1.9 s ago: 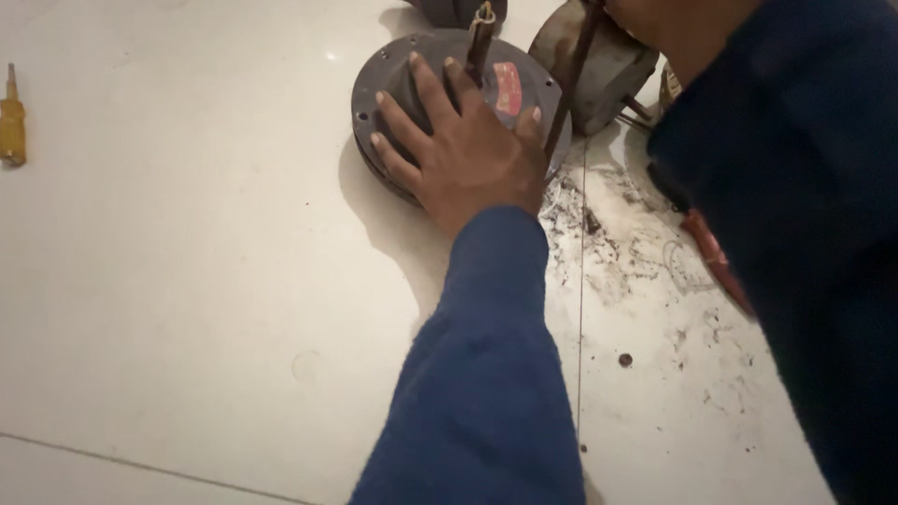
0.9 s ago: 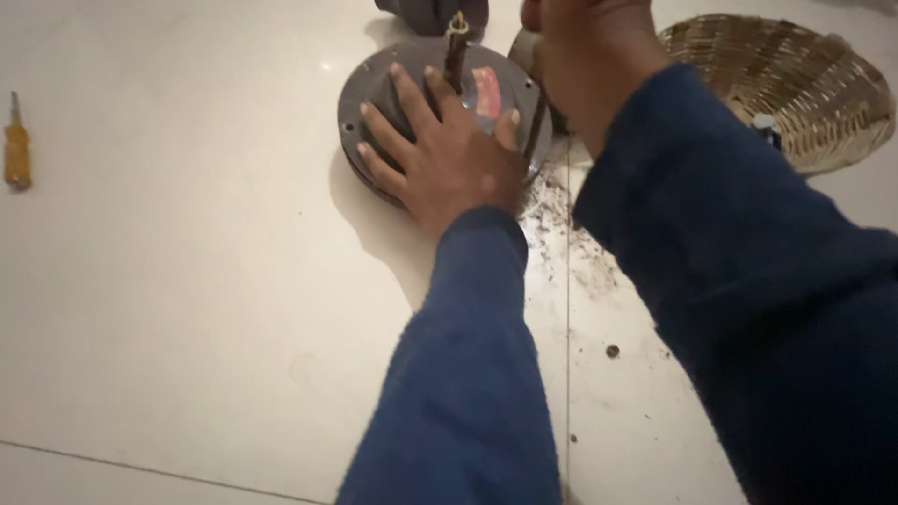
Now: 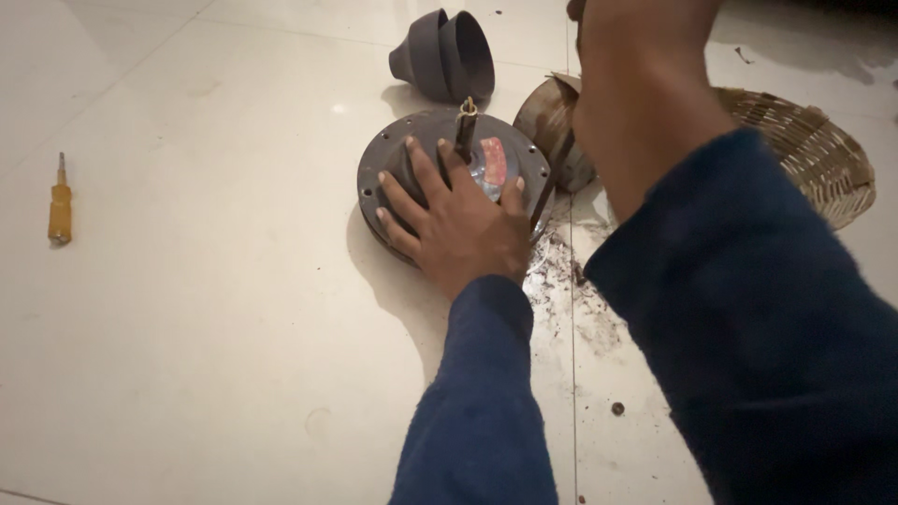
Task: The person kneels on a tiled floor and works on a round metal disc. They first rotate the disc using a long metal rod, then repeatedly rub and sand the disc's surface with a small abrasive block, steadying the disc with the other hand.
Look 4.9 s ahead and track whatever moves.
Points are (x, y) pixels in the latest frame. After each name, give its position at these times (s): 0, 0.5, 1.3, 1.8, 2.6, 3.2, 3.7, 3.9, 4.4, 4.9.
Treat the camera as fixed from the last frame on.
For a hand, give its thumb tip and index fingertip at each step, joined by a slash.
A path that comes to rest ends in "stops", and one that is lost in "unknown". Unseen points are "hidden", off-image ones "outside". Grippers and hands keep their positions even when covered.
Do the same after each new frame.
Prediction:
long metal rod with looped end: (561, 157) (563, 113) (588, 102) (582, 133) (586, 116) (556, 97) (568, 101) (572, 104) (568, 101) (563, 104)
right hand: outside/(618, 16) outside outside outside outside outside outside outside outside outside

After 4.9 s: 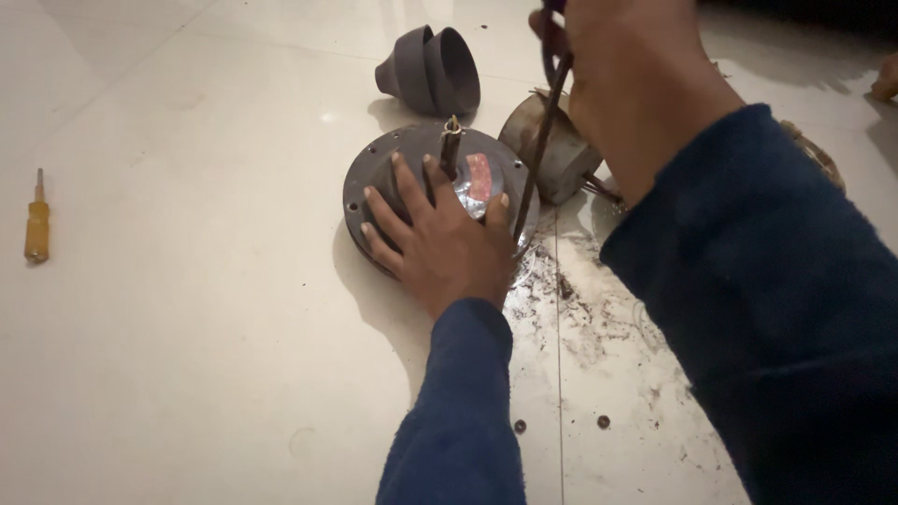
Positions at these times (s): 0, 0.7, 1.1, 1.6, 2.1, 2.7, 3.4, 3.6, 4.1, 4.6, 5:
long metal rod with looped end: (546, 126) (549, 126) (546, 147) (559, 119) (558, 135) (529, 198) (562, 157) (576, 132) (573, 121) (555, 109) (543, 113)
left hand: (499, 202)/(424, 159) (499, 204)/(423, 161) (500, 203)/(425, 161) (498, 202)/(426, 159) (496, 200)/(425, 158) (502, 203)/(430, 159) (501, 192)/(430, 153) (504, 191)/(433, 152) (503, 190)/(433, 148) stops
right hand: outside outside outside outside outside outside/(562, 13) outside/(613, 7) outside/(620, 13) outside outside outside

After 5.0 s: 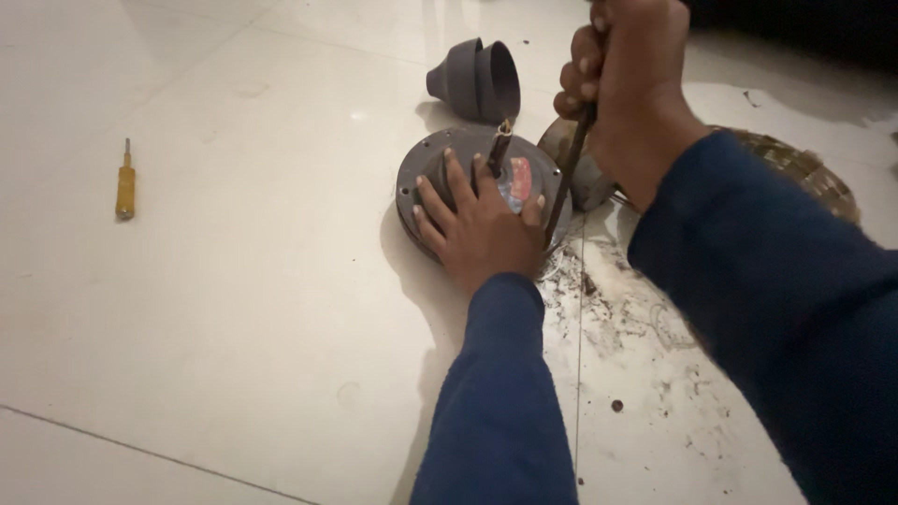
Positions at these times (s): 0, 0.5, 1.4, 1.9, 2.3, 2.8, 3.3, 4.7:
long metal rod with looped end: (579, 137) (577, 131) (570, 147) (562, 203) (548, 221) (567, 138) (553, 201) (543, 218)
right hand: outside/(610, 29) outside/(589, 24) (558, 21)/(585, 62) outside/(594, 59) outside/(524, 63) outside/(573, 21) outside/(554, 22) outside/(519, 14)

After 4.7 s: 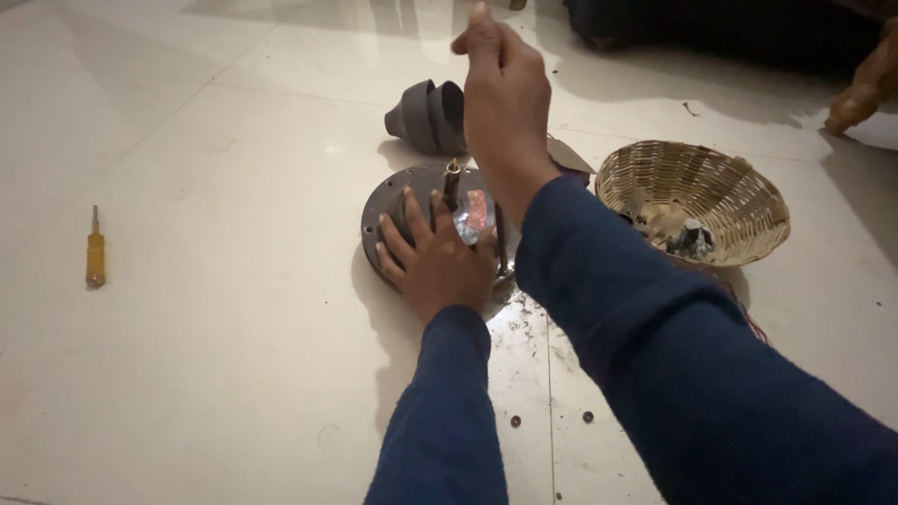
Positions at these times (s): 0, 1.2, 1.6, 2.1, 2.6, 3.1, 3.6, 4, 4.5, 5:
long metal rod with looped end: (501, 241) (449, 139) (504, 199) (528, 210) (520, 212) (502, 200) (509, 200) (520, 229) (502, 272) (522, 200)
left hand: (485, 235)/(434, 196) (475, 262)/(430, 211) (483, 253)/(428, 210) stops
right hand: (479, 14)/(457, 55) (437, 61)/(430, 109) (491, 78)/(504, 96) (553, 86)/(548, 98) (522, 65)/(522, 114) (484, 60)/(494, 91) (488, 47)/(480, 102) (541, 61)/(545, 110) (532, 53)/(511, 99) (559, 66)/(547, 99)

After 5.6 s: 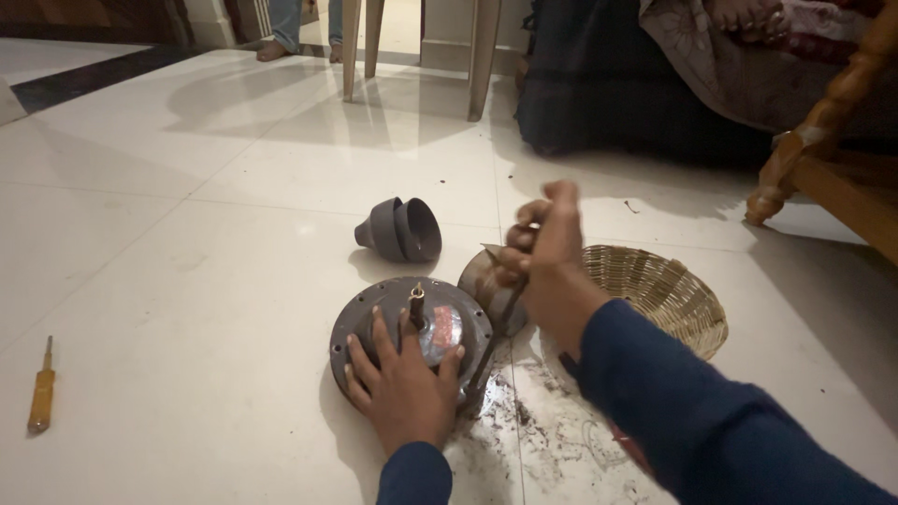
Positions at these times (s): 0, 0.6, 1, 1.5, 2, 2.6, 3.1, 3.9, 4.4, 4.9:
round grey metal disc (fan motor housing): (411, 348) (411, 348) (414, 346) (409, 329) (409, 333) (407, 334) (415, 344) (411, 351) (421, 353) (427, 358)
long metal rod with looped end: (505, 320) (521, 388) (470, 366) (454, 458) (450, 446) outside (492, 358) (507, 382) (518, 400) (518, 400)
left hand: (457, 352)/(403, 310) (459, 354)/(403, 314) (465, 348)/(403, 307) (460, 335)/(405, 295) (460, 336)/(403, 294) (461, 340)/(403, 297) (436, 358)/(381, 316) (341, 293)/(336, 302) (360, 306)/(337, 326) (397, 318)/(347, 331)
right hand: (546, 188)/(532, 223) (473, 298)/(480, 311) (476, 363)/(484, 356) (481, 370)/(475, 360) (475, 369)/(478, 355) (480, 361)/(489, 354) (479, 396)/(491, 378) (467, 316)/(472, 337) (487, 314)/(484, 328) (469, 325)/(498, 351)

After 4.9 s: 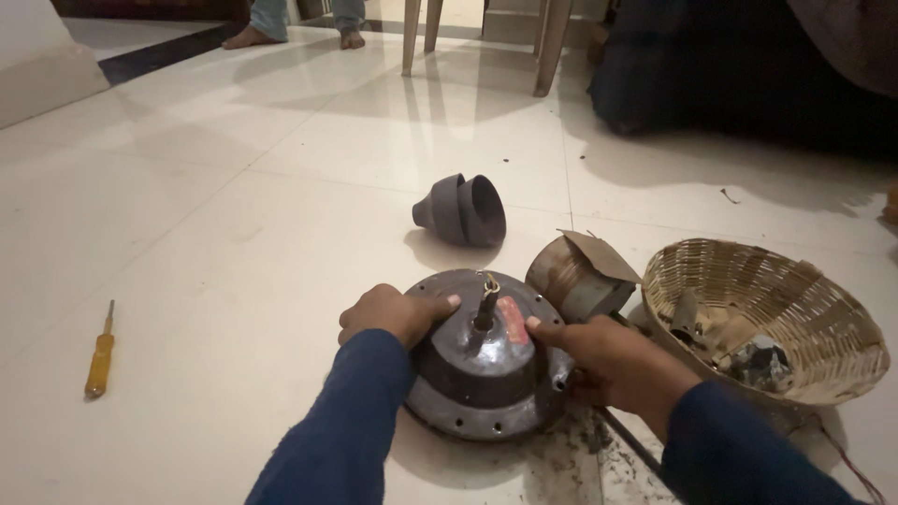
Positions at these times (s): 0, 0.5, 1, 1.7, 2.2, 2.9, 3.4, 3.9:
round grey metal disc (fan motor housing): (484, 352) (483, 360) (483, 357) (482, 356) (472, 354) (460, 357) stops
left hand: (454, 306)/(399, 316) (453, 310)/(398, 326) (456, 308)/(399, 326) (453, 210)/(458, 242) (491, 290)/(475, 262) (483, 292)/(462, 289) (484, 322)/(445, 277) (493, 330)/(458, 305)
right hand: (533, 320)/(563, 351) (537, 340)/(552, 367) (581, 300)/(578, 354) (551, 313)/(551, 322) (639, 386)/(642, 381) (614, 438)/(596, 386) (535, 439)/(573, 371) (534, 447)/(578, 367)

